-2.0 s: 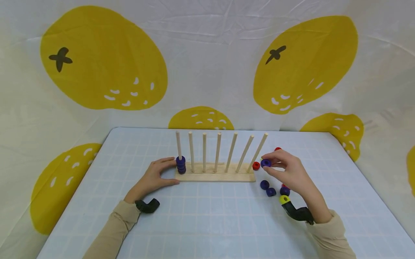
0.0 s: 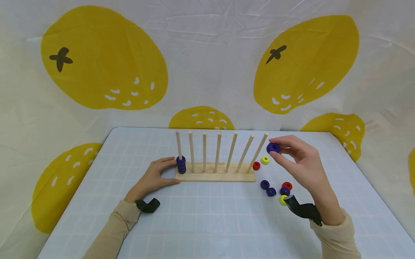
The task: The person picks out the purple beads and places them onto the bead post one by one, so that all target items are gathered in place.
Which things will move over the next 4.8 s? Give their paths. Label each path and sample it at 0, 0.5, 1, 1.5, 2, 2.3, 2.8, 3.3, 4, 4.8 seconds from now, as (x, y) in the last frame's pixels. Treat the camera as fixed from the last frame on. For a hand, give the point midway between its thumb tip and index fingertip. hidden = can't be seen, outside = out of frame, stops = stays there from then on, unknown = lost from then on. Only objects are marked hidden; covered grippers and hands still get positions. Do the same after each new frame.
purple bead: (273, 148) (268, 138) (255, 134) (238, 129) (220, 125) (209, 123) (191, 123) (182, 126) (178, 132) (179, 142)
right hand: (272, 150) (267, 141) (254, 136) (235, 132) (215, 127) (206, 125) (187, 123) (179, 127) (175, 132) (174, 136)

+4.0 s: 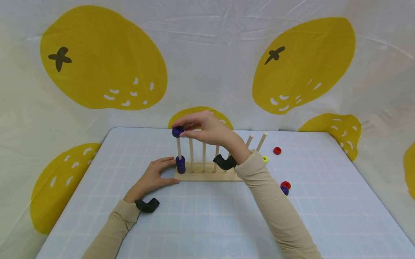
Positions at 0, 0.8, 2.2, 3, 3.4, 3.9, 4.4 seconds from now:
purple bead: (178, 132) (178, 143) (180, 156) stops
right hand: (175, 132) (174, 136) (216, 133) (257, 148) (272, 151) (267, 158) (262, 176)

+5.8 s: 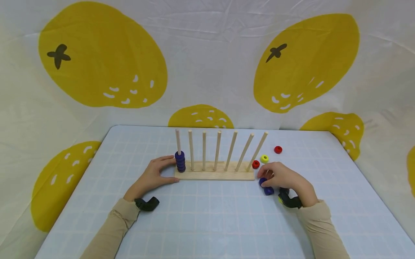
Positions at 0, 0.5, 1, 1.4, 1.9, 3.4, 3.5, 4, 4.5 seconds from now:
purple bead: (263, 182) (265, 182) (264, 180) (264, 177) (263, 171) (265, 155) (265, 154) (265, 152) (269, 148)
right hand: (260, 184) (262, 186) (262, 183) (262, 180) (262, 174) (262, 157) (263, 156) (264, 154) (267, 150)

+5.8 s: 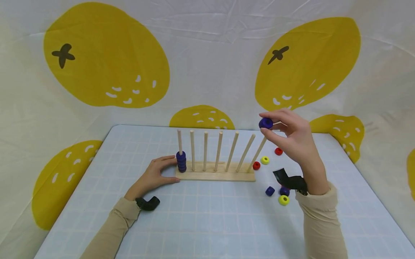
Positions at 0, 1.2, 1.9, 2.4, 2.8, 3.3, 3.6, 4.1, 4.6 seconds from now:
purple bead: (266, 124) (215, 109) (183, 117) (178, 130) (180, 133) (181, 151) stops
right hand: (263, 125) (213, 111) (182, 117) (176, 132) (177, 135) (179, 125) (189, 122) (222, 127) (261, 135)

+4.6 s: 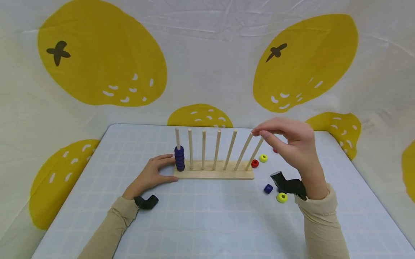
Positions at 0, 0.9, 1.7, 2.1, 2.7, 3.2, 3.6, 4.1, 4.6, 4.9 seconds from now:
purple bead: (268, 189) (268, 189) (268, 188) (269, 188) (269, 188) (269, 187) (268, 183) (268, 175) (272, 167) (272, 165)
right hand: (259, 134) (276, 163) (267, 189) (267, 190) (268, 192) (267, 191) (267, 186) (267, 179) (272, 171) (271, 169)

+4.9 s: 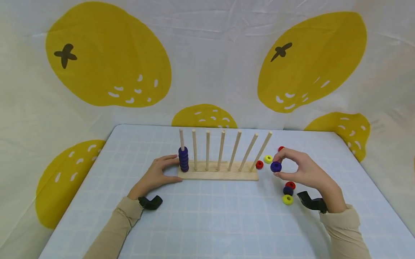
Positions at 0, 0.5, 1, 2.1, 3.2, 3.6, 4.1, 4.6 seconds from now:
purple bead: (276, 167) (275, 162) (272, 157) (257, 137) (225, 117) (210, 112) (195, 108) (186, 117)
right hand: (276, 170) (275, 167) (273, 162) (256, 141) (224, 120) (208, 115) (192, 110) (183, 120)

